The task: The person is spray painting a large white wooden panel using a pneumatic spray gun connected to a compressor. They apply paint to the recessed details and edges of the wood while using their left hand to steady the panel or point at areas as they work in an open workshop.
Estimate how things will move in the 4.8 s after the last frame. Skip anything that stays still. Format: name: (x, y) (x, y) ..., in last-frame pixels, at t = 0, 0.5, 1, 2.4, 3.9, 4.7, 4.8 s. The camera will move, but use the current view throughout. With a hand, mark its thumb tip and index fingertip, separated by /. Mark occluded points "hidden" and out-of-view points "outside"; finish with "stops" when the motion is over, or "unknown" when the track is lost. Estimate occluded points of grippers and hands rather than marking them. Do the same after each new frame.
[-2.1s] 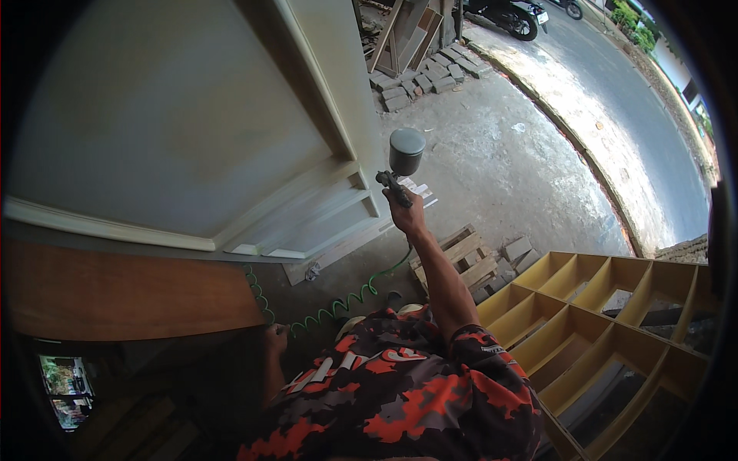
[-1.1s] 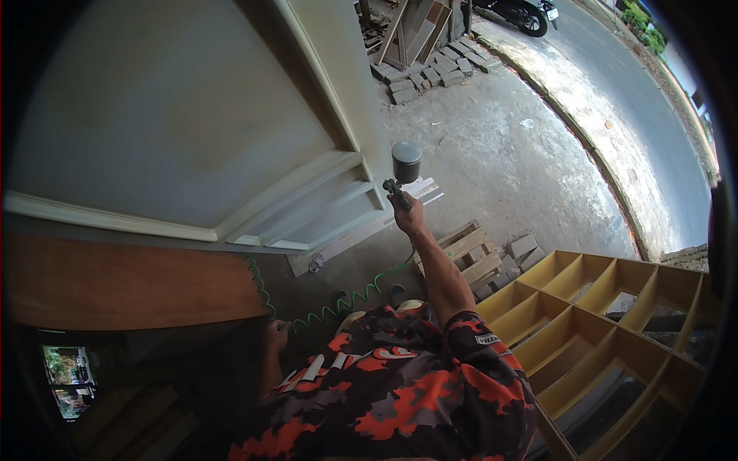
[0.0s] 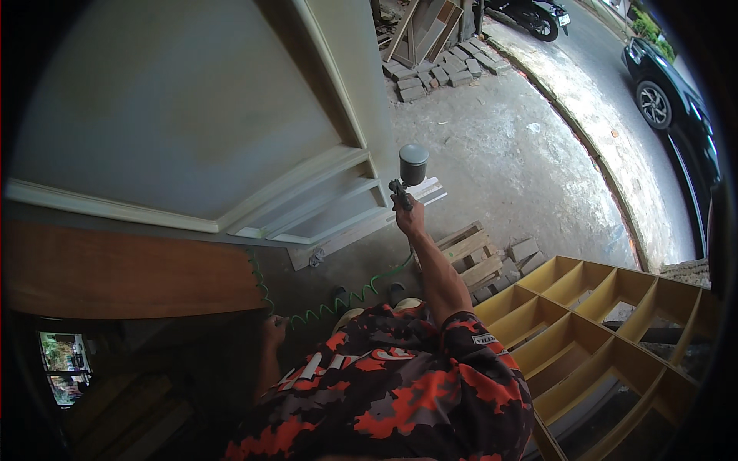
metal spray gun with paint cup: (406, 182) (405, 167) (405, 185) (335, 249) (287, 232) hidden hidden
green coiled air hose: (322, 309) (318, 301) (321, 313) (284, 318) (307, 302) (248, 250) (244, 245)
left hand: (287, 319)/(283, 321) (285, 313)/(281, 316) (289, 317)/(285, 320) (261, 311)/(258, 310) (268, 297)/(266, 298) (203, 286)/(207, 288) (205, 288)/(210, 289)
right hand: (393, 196)/(397, 198) (387, 185)/(389, 189) (391, 203)/(391, 201) (312, 269)/(312, 268) (276, 255)/(274, 256) unknown

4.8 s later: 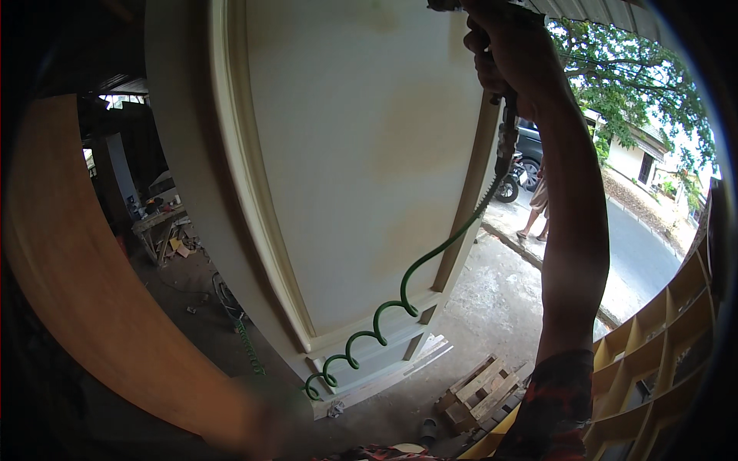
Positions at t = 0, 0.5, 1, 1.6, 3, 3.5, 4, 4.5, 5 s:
metal spray gun with paint cup: (484, 6) (511, 7) outside outside outside outside outside (502, 10) (555, 29)
green coiled air hose: (340, 364) (347, 374) (334, 363) (335, 373) (333, 379) (324, 370) (320, 372) (334, 378) (332, 371)
right hand: outside/(480, 26) (500, 3)/(502, 38) outside outside/(486, 27) outside/(410, 43) outside outside (475, 27)/(478, 71) (524, 26)/(517, 59)

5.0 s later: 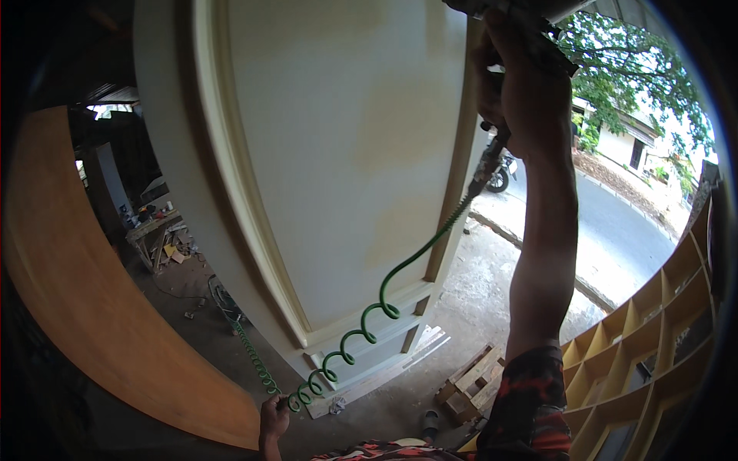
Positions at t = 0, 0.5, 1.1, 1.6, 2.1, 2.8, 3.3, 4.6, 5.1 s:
metal spray gun with paint cup: (519, 17) (481, 181) (442, 336) (437, 338) (374, 384) (310, 431) (324, 429) (374, 360) (359, 362)
green coiled air hose: (330, 365) (331, 401) (331, 441) (335, 443) (327, 425) (329, 424) (350, 420) (339, 411) (340, 398)
left hand: (291, 400)/(291, 402) (288, 412)/(286, 414) (299, 434)/(292, 435) (305, 437)/(299, 438) (299, 413)/(301, 415) (296, 437)/(299, 435) (318, 442)/(316, 431) (325, 407)/(320, 407) (334, 367)/(327, 357)
right hand: (488, 17)/(484, 49) (452, 212)/(441, 219) (420, 356)/(419, 357) (419, 355)/(421, 356) (373, 409)/(370, 403) (330, 448)/(321, 440) (346, 448)/(333, 435) (370, 373)/(369, 378) (355, 374)/(352, 370)

